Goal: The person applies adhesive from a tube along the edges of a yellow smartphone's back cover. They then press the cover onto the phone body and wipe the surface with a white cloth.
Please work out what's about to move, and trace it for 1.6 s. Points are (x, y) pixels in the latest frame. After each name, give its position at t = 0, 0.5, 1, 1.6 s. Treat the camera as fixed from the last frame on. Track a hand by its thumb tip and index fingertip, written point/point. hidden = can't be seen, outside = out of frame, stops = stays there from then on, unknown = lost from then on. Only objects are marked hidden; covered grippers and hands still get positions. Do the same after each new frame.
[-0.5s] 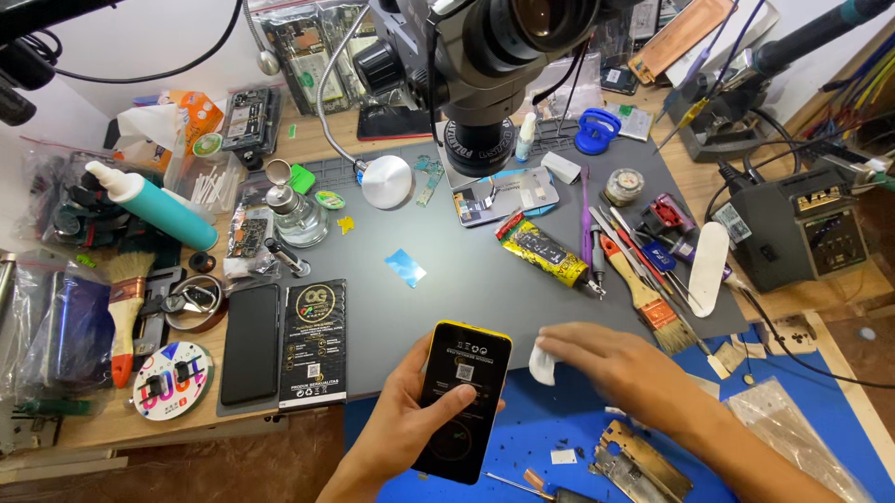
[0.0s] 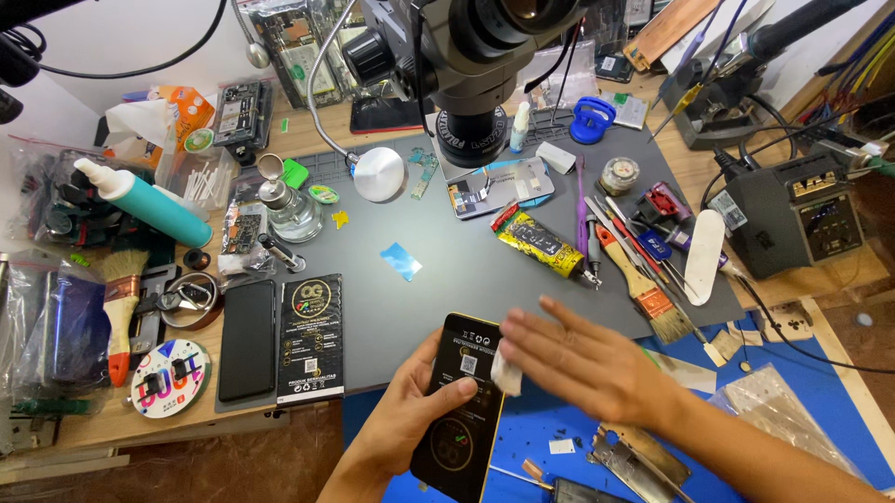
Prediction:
yellow smartphone with black screen protector: (460, 408) (429, 348) (444, 326) (428, 317)
small white cloth: (506, 373) (506, 371) (505, 369) (472, 416)
left hand: (475, 383)/(479, 335) (426, 325)/(409, 294) (469, 343)/(465, 295) (460, 332)/(441, 291)
right hand: (536, 366)/(502, 349) outside/(478, 487) (511, 359)/(494, 352) (496, 416)/(472, 393)

